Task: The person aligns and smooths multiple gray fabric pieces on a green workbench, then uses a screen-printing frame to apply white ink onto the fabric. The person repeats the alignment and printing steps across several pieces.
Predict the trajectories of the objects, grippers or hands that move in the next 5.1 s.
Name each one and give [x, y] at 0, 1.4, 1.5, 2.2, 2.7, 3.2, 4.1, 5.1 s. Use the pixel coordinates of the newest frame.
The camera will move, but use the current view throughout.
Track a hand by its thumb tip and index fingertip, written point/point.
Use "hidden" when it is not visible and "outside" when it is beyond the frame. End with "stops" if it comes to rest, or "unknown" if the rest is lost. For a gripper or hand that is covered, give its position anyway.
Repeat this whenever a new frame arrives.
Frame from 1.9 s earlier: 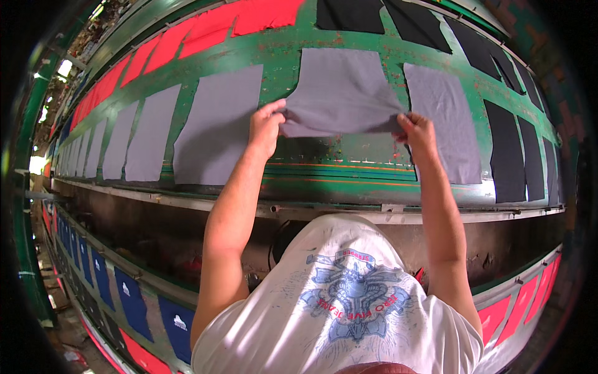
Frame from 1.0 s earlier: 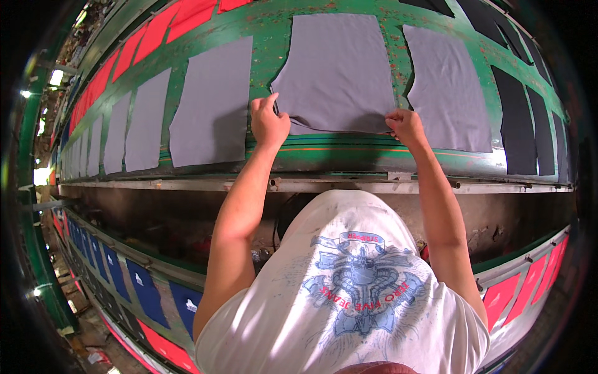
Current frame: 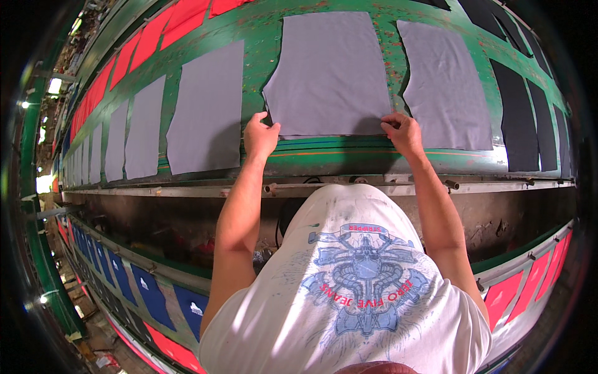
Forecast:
gray fabric piece: [329, 77] [333, 94] [331, 95] [334, 94] [332, 98] [331, 99] [333, 91] [424, 37]
left hand: [277, 125]/[264, 114] [284, 150]/[281, 125] [317, 146]/[315, 118] [319, 143]/[288, 123] [279, 152]/[274, 156] [285, 159]/[287, 152] [304, 154]/[296, 141] [385, 72]/[388, 63]
right hand: [384, 125]/[384, 121] [392, 153]/[390, 147] [392, 151]/[391, 146] [393, 154]/[392, 149] [391, 152]/[393, 146] [392, 150]/[395, 149] [382, 104]/[386, 113] [527, 57]/[519, 49]

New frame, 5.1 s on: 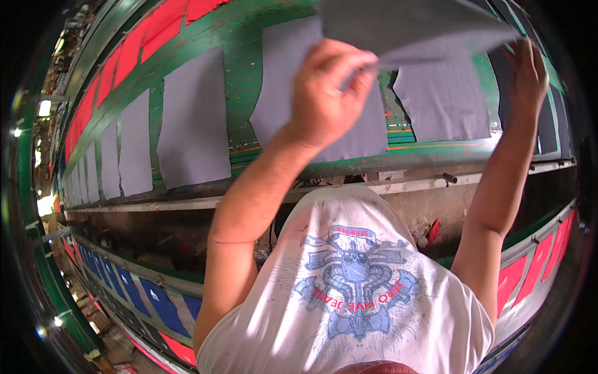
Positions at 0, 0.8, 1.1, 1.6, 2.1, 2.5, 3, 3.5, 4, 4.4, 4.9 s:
gray fabric piece: [411, 26] [419, 89] [419, 89] [419, 89] [419, 89] [419, 89] [419, 89] hidden hidden hidden hidden
gray fabric piece: [294, 84] [309, 87] [310, 77] [252, 50] [327, 53] [412, 41] [457, 70] [409, 102] [414, 99] [404, 97] [402, 94]
left hand: [369, 72]/[371, 62] [351, 142]/[351, 140] [321, 135]/[324, 123] [129, 96]/[120, 82] unknown
right hand: [525, 42]/[516, 33] [455, 139]/[457, 129] [348, 130]/[345, 123] [384, 28]/[370, 8] unknown

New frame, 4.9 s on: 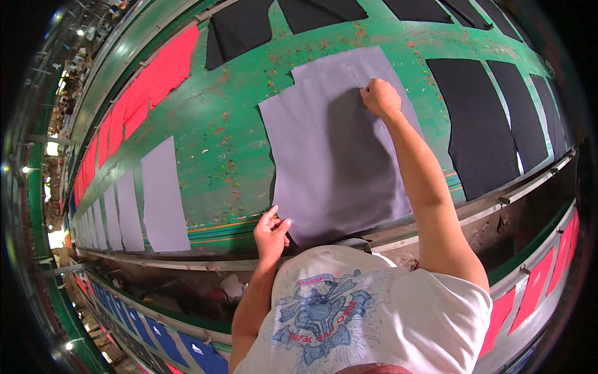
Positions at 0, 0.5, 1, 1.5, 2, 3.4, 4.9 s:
gray fabric piece: [329, 159] [328, 159] [336, 162] [310, 152] [189, 187] [233, 164] [242, 181]
left hand: [289, 221]/[277, 206] [288, 221]/[277, 210] [286, 209]/[280, 213] [327, 238]/[312, 211] [138, 240]/[122, 227] [215, 213]/[210, 200] [264, 220]/[252, 196]
right hand: [360, 94]/[369, 93] [360, 91]/[369, 92] [393, 181]/[405, 180] [328, 176]/[336, 182] [248, 80]/[231, 69] [289, 188]/[291, 168] [308, 222]/[308, 211]

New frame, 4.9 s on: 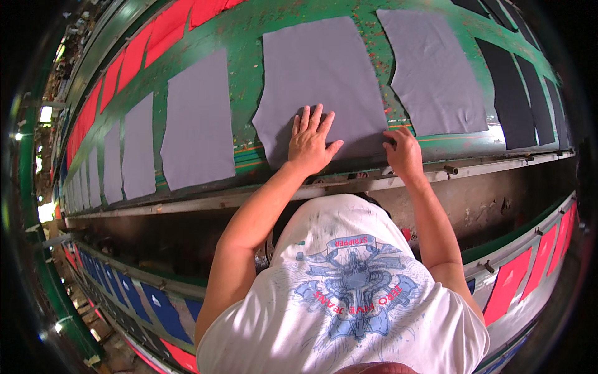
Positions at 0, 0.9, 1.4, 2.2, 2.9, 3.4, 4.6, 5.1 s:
gray fabric piece: [320, 93] [316, 93] [276, 99] stops
gray fabric piece: [435, 75] [435, 75] [435, 75] [430, 64] [416, 64] [415, 63] [429, 69] [418, 60]
left hand: [337, 141]/[329, 112] [368, 83]/[357, 58] [389, 102]/[383, 78] [435, 138]/[439, 120] [433, 104]/[433, 106] [433, 104]/[432, 103] [464, 136]/[470, 120] [401, 96]/[402, 94]
right hand: [387, 144]/[387, 133] [392, 152]/[392, 146] [480, 132]/[485, 127] [463, 106]/[465, 109] [482, 128]/[485, 130] [478, 127]/[481, 129] [474, 113]/[470, 113] [471, 57]/[468, 57]

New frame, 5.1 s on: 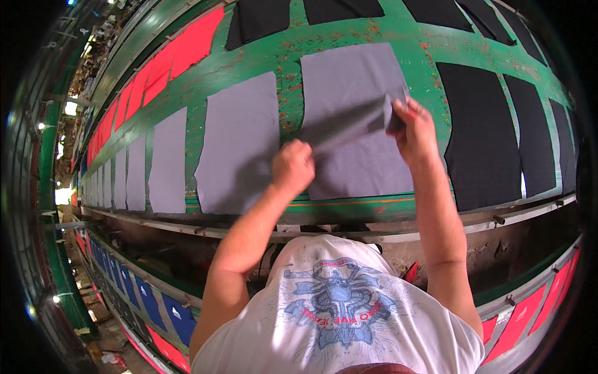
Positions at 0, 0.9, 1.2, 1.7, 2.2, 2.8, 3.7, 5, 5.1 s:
gray fabric piece: [346, 108] [282, 142] [287, 140] [287, 140] [287, 140] [287, 140] [287, 140] hidden hidden
gray fabric piece: [360, 170] [360, 170] [384, 118] [377, 113] [376, 112] [377, 155] [217, 147] [276, 151] [275, 152]
left hand: [307, 156]/[306, 155] [223, 202]/[228, 194] [260, 200]/[266, 195] [380, 198]/[379, 168] [388, 183]/[387, 158] [257, 188]/[249, 167] [172, 179]/[169, 160] [248, 209]/[242, 193] [248, 208]/[240, 191]
right hand: [394, 100]/[391, 100] [341, 190]/[342, 174] [420, 182]/[427, 179] [422, 165]/[430, 170] [425, 147]/[425, 153] unknown

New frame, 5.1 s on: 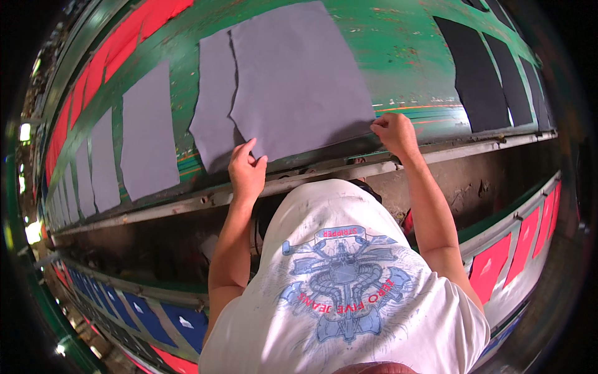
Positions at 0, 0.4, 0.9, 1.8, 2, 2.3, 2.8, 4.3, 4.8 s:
gray fabric piece: [299, 84] [299, 85] [295, 75] outside [390, 36] outside [380, 48] [376, 77] [379, 65]
left hand: [264, 158]/[253, 139] [262, 161]/[252, 139] [295, 160]/[286, 141] unknown
right hand: [373, 127]/[376, 125] [376, 130]/[379, 130] [361, 103]/[366, 110] unknown

